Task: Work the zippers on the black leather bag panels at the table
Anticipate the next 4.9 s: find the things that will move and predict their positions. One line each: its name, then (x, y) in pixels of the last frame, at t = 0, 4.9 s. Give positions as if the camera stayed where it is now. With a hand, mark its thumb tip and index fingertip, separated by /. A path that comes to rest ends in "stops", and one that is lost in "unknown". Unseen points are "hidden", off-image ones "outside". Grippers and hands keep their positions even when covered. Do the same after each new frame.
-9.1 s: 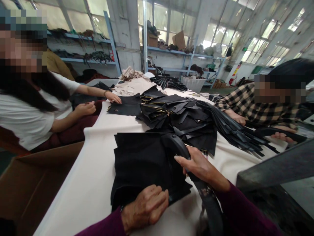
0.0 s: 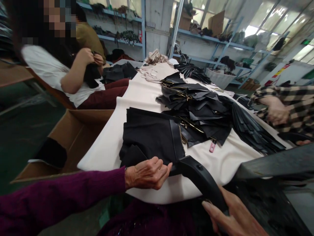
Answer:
flat stack of black zippered panels: (150, 139) (143, 91)

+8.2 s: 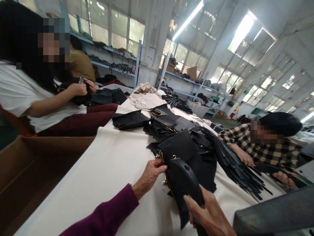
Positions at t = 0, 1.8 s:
black curved handheld tool: (189, 184) (183, 194)
loose bunch of black zippered panels: (184, 164) (193, 178)
left hand: (169, 166)/(172, 163) (163, 171)/(164, 172)
right hand: (186, 192)/(188, 197) (182, 202)/(185, 210)

